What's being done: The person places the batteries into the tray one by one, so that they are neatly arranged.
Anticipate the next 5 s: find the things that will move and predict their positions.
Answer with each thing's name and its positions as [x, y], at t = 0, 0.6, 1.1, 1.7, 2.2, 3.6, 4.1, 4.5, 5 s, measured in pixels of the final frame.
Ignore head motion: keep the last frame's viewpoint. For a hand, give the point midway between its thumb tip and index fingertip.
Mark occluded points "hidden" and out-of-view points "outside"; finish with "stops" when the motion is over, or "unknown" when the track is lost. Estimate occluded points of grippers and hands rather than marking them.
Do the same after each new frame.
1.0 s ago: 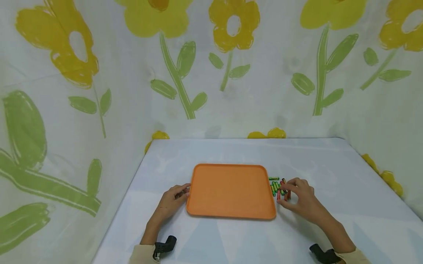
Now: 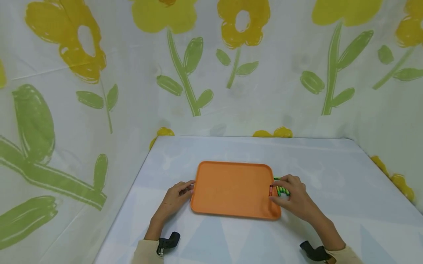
red and orange battery: [271, 191] [264, 191] [255, 189] [246, 187] [238, 186] [222, 184] [216, 184] [211, 185] [206, 185]
right hand: [270, 194] [262, 194] [255, 193] [245, 191] [237, 190] [220, 188] [214, 188] [209, 188] [203, 189]

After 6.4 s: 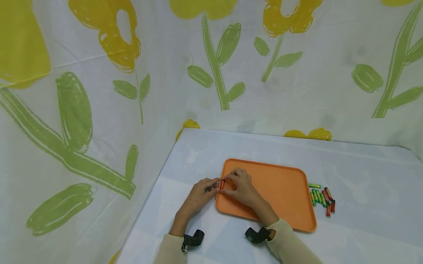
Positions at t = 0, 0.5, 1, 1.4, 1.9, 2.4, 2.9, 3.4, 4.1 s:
right hand: [221, 187] [221, 187] [228, 187] [248, 190] [279, 196] [308, 202] [325, 207] [329, 210] [327, 213]

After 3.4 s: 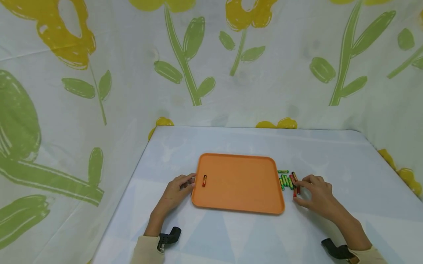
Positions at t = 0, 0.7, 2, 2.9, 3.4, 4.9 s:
red and orange battery: [295, 193] [293, 194] [263, 183] [244, 181] [235, 180] [213, 179]
right hand: [294, 193] [293, 196] [262, 187] [243, 185] [233, 184] [212, 183]

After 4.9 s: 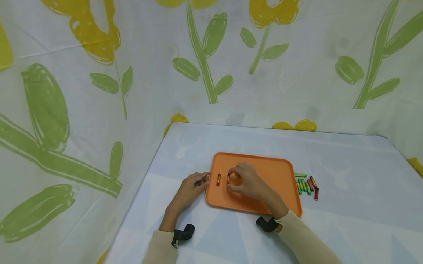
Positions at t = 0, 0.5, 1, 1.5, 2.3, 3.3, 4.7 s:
right hand: [227, 183] [224, 183] [222, 183] [221, 182] [226, 181] [272, 186] [316, 194]

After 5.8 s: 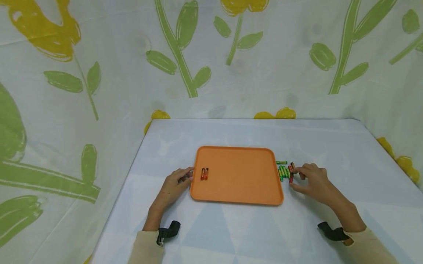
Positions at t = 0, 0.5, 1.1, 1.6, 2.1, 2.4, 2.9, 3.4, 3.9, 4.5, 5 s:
red and black battery: [291, 177] [275, 175] [255, 174] [243, 174] [232, 173] [228, 173] [222, 173] [218, 173] [215, 172] [212, 172] [211, 172]
right hand: [291, 181] [274, 179] [255, 178] [243, 178] [232, 177] [227, 177] [222, 177] [217, 177] [214, 176] [211, 175] [209, 175]

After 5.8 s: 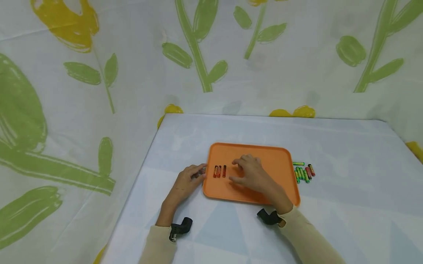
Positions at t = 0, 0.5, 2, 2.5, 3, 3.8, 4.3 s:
red and orange battery: [308, 173] [308, 173] [310, 173] [310, 172] [300, 172] [276, 174] [262, 174]
right hand: [230, 173] [258, 176] [310, 176] [310, 176] [299, 177] [275, 179] [262, 179]

